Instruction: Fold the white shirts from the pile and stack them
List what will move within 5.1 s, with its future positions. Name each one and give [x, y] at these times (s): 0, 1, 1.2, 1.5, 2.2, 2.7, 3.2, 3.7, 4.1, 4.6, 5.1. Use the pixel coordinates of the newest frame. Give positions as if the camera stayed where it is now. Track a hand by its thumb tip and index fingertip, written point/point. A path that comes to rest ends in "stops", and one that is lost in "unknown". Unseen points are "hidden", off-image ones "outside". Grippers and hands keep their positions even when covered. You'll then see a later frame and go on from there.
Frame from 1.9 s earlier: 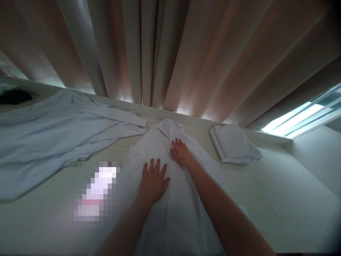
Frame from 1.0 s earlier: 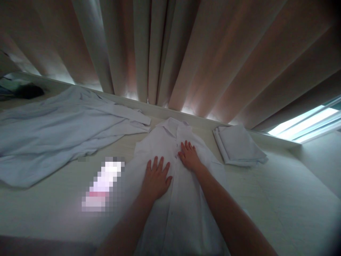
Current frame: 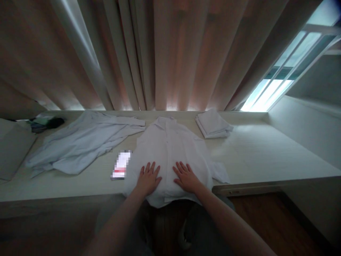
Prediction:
left hand: [160, 178]/[160, 167] [159, 185]/[160, 174] [160, 186]/[160, 176] [168, 189]/[167, 183] [166, 189]/[168, 182] [168, 189]/[168, 183] [164, 180]/[163, 171] [166, 183]/[166, 173] stops
right hand: [175, 181]/[174, 168] [180, 196]/[178, 196] [180, 198]/[176, 193] [185, 194]/[181, 187] [208, 178]/[211, 177] [213, 174]/[213, 174] [213, 177]/[214, 174] [254, 151]/[254, 148] [233, 162]/[236, 158] [252, 139]/[250, 136] [235, 162]/[233, 157]

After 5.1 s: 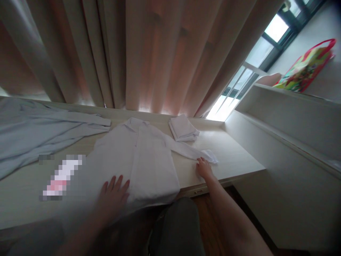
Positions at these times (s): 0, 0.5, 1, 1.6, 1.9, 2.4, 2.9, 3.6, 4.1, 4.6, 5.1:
white button-up shirt: [135, 161] [133, 166] [140, 167] [143, 167] [147, 165] [148, 164] [145, 167] [137, 165] [131, 161] [136, 163] [139, 169]
left hand: [127, 194]/[129, 182] [128, 197]/[130, 183] [97, 192]/[99, 187] [111, 182]/[117, 176] [109, 174]/[114, 173] [122, 178]/[123, 169] unknown
right hand: [199, 165]/[197, 160] [135, 179]/[135, 167] [139, 180]/[137, 170] unknown

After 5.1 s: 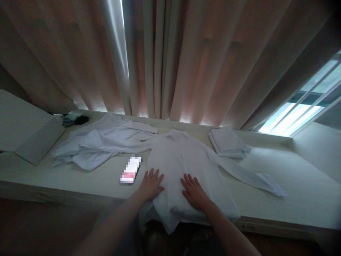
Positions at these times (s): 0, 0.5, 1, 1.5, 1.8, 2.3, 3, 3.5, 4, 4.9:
white button-up shirt: [184, 176] [181, 175] [181, 175] [180, 178] [181, 178] [180, 177] [181, 175] [180, 169] [182, 167] [182, 163]
left hand: [162, 189]/[164, 177] [167, 186]/[165, 174] [160, 187]/[161, 175] [155, 193]/[154, 181] [154, 196]/[153, 182] [152, 197]/[151, 182] [166, 179]/[164, 170] [174, 154]/[171, 147] [175, 150]/[172, 146] [184, 140]/[182, 136]
right hand: [184, 193]/[181, 180] [194, 186]/[194, 174] [197, 188]/[197, 177] [204, 195]/[205, 183] unknown

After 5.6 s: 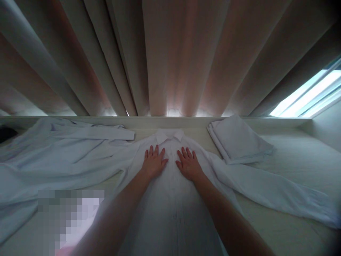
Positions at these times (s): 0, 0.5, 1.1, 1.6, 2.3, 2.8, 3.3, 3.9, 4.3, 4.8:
white button-up shirt: [172, 191] [175, 193] [174, 190] [175, 188] [173, 187] [171, 187] [171, 184] stops
left hand: [167, 159]/[164, 149] [160, 165]/[157, 154] [159, 165]/[156, 154] unknown
right hand: [177, 162]/[178, 152] [189, 152]/[187, 145] [202, 141]/[202, 147] [211, 133]/[211, 132] [190, 146]/[194, 139] [187, 152]/[193, 143] unknown

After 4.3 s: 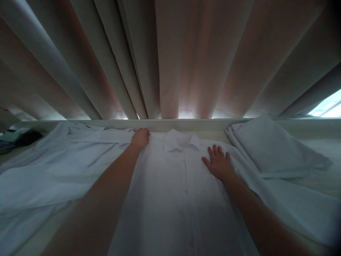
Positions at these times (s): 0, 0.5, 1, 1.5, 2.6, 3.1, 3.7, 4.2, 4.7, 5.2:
white button-up shirt: [186, 192] [186, 194] [187, 198] [189, 219] outside outside outside [183, 214] [187, 229] outside
left hand: [150, 136]/[149, 135] [173, 158]/[168, 147] [172, 165]/[168, 152] unknown

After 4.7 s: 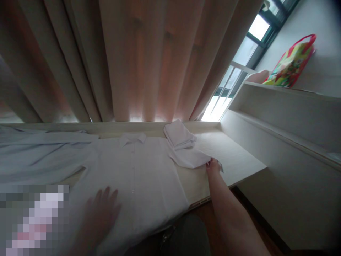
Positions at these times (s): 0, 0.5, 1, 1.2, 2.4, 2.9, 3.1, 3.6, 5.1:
white button-up shirt: [132, 185] [128, 187] [123, 193] [128, 190] [132, 194] [131, 192] [132, 190] [132, 190] [133, 193]
left hand: [118, 206]/[116, 192] [117, 208]/[114, 193] [114, 210]/[112, 195] [112, 211]/[113, 204] [71, 227]/[74, 224] [96, 214]/[98, 201] [109, 213]/[109, 196] [112, 213]/[110, 196] [114, 206]/[111, 190]
right hand: [211, 154]/[211, 155] [181, 123]/[182, 124] [113, 174]/[107, 172] [112, 205]/[103, 199] [154, 183]/[157, 173] [162, 172]/[163, 164] [160, 167]/[163, 158] [157, 169]/[160, 160] [145, 179]/[146, 168]

